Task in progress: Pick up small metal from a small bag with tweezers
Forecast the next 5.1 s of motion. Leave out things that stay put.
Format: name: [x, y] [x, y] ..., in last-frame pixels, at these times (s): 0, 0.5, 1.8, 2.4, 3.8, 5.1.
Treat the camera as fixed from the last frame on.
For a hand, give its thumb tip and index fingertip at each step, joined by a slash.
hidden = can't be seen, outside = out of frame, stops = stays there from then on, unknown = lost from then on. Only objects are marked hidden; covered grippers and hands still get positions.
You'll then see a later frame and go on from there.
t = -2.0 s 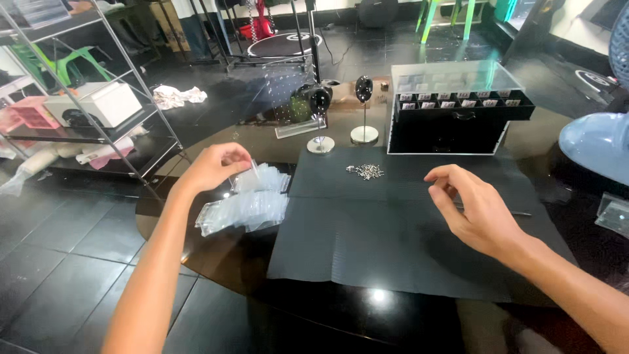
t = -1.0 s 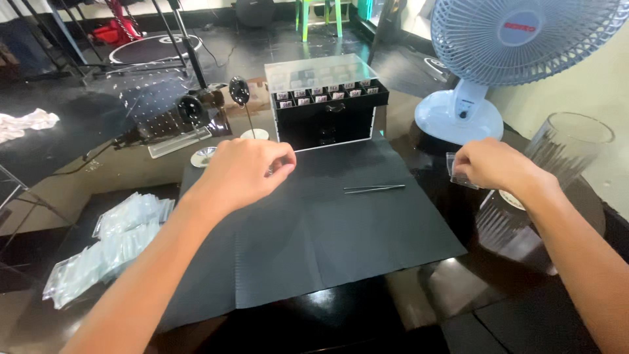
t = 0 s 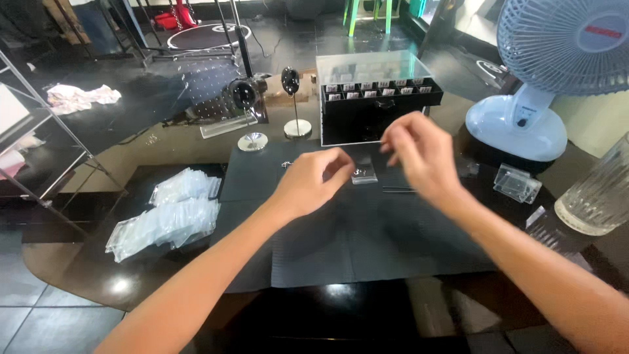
small clear zip bag: [364, 171] [360, 173] [348, 190] [346, 203] [345, 175] [341, 179]
left hand: [353, 169]/[353, 170] [339, 187]/[342, 184] [352, 177]/[355, 168] [355, 184]/[342, 180] [364, 195]/[357, 157] [354, 187]/[351, 163]
right hand: [395, 130]/[384, 135] [371, 187]/[368, 179] [361, 178]/[357, 171] [355, 186]/[349, 182] [361, 175]/[358, 174] [414, 193]/[419, 188]

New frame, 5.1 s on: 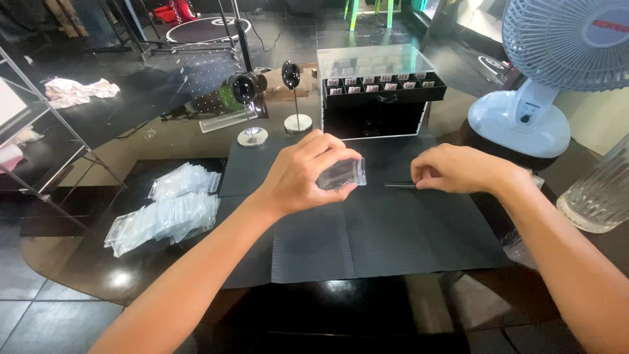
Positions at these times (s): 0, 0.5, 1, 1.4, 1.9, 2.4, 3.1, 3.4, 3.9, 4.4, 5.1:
small clear zip bag: [343, 174] [337, 167] [340, 170] [343, 172] [344, 174] [345, 175] [312, 151] [265, 112] [270, 120] [292, 134] [342, 162]
thin dark metal tweezers: [411, 185] [390, 161] [384, 163] [373, 170] [370, 173] [369, 176] [382, 148] [347, 152] [324, 153] [377, 168] hidden
tiny silver metal piece: hidden hidden hidden hidden hidden hidden [351, 150] [321, 157] hidden hidden hidden
left hand: [356, 182]/[354, 159] [350, 176]/[349, 149] [352, 179]/[353, 151] [354, 181]/[356, 152] [353, 183]/[356, 154] [353, 185]/[356, 157] [323, 161]/[324, 133] [281, 120]/[271, 87] [283, 126]/[277, 99] [307, 144]/[301, 115] [361, 176]/[351, 139]
right hand: [416, 189]/[422, 185] [400, 167]/[391, 162] [390, 168]/[382, 158] [381, 175]/[375, 164] [377, 180]/[373, 169] [376, 181]/[369, 172] [397, 150]/[397, 144] [361, 154]/[360, 149] [337, 157]/[335, 152] [391, 169]/[390, 162] [366, 171]/[362, 158]

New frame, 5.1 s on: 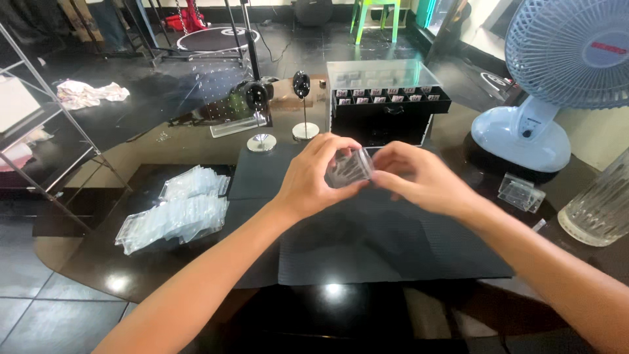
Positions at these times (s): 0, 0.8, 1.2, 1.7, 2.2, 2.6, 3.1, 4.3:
small clear zip bag: [350, 168] [372, 189] [372, 195] [371, 194] [369, 196] [367, 189] stops
left hand: [368, 182]/[359, 147] [362, 177]/[363, 177] [365, 183]/[364, 181] [367, 179]/[365, 181] [367, 180]/[363, 181] [362, 176]/[360, 175] stops
right hand: [373, 178]/[369, 166] [369, 177]/[368, 177] [370, 184]/[368, 184] [370, 180]/[368, 181] stops

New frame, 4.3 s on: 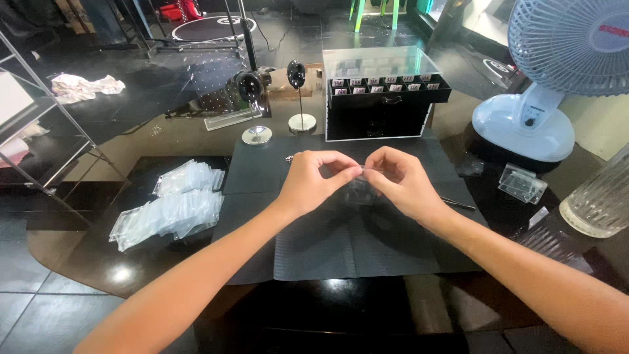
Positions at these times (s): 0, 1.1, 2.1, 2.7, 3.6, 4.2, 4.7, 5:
small clear zip bag: [361, 187] [372, 187] [363, 181] [361, 175] [365, 174] [358, 184] [213, 124] [171, 180]
left hand: [357, 169]/[359, 168] [360, 175]/[363, 167] [354, 165]/[357, 159] [357, 166]/[359, 165] [356, 168]/[357, 167] [351, 165]/[354, 162] [212, 112]/[221, 109] [175, 170]/[181, 164]
right hand: [364, 174]/[362, 173] [364, 168]/[363, 167] [371, 163]/[371, 166] [363, 169]/[362, 168] [364, 169]/[362, 165] [365, 164]/[363, 175] [378, 167]/[367, 167] [374, 178]/[362, 178]

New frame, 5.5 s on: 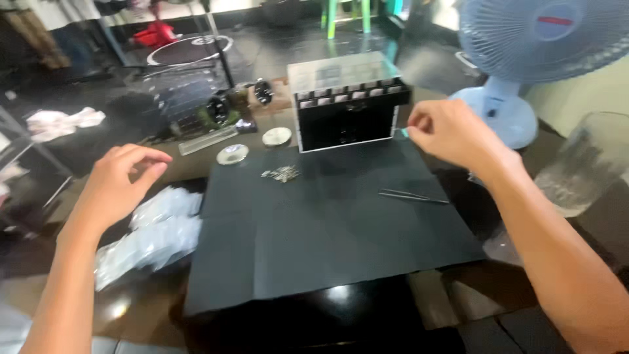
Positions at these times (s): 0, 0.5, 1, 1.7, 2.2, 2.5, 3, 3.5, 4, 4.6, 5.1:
small clear zip bag: hidden [491, 171] [488, 173] [337, 155] [333, 180] [335, 182] [334, 196] [333, 187] [331, 184] [324, 183] [320, 184]
thin dark metal tweezers: [414, 197] [414, 197] [414, 197] hidden hidden hidden hidden hidden hidden [407, 193] [376, 154]
left hand: [161, 166]/[170, 165] [314, 160]/[318, 155] [302, 172]/[308, 174] [326, 153]/[343, 153] [330, 175]/[338, 173] [332, 176]/[334, 164] [336, 182]/[328, 179] [337, 180]/[336, 172] [345, 191]/[343, 170] [334, 190]/[332, 169] [332, 189]/[329, 165]
right hand: [413, 130]/[412, 133] [487, 176]/[481, 162] [489, 161]/[481, 170] [346, 187]/[335, 185] [348, 169]/[347, 159] [347, 171]/[342, 175] [339, 184]/[335, 188] [342, 183]/[337, 180] [344, 180]/[344, 177] [410, 192]/[420, 191] [398, 166]/[396, 169]

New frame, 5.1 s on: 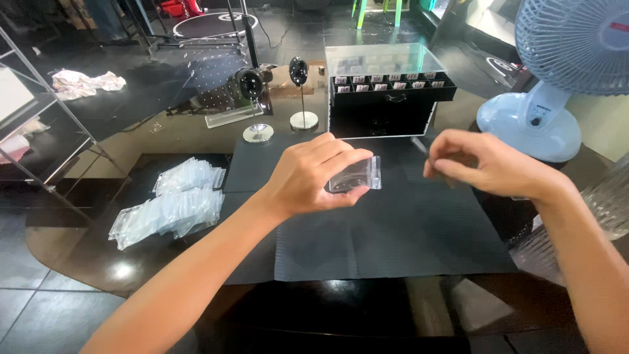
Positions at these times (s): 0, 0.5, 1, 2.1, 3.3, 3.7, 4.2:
small clear zip bag: [356, 175] [355, 174] [356, 181] [299, 134] [290, 121] [337, 150] [348, 155]
thin dark metal tweezers: [425, 150] [400, 173] [387, 180] [385, 162] [393, 149] [443, 182] [468, 189]
left hand: [368, 182]/[368, 157] [368, 185]/[366, 155] [369, 191]/[371, 161] [312, 150]/[305, 111] [302, 134]/[296, 102] [347, 159]/[342, 139] [366, 171]/[349, 144]
right hand: [437, 166]/[433, 169] [408, 178]/[405, 173] [388, 186]/[380, 178] [395, 164]/[394, 161] [393, 153]/[389, 148] [453, 185]/[453, 182] [364, 157]/[363, 140]

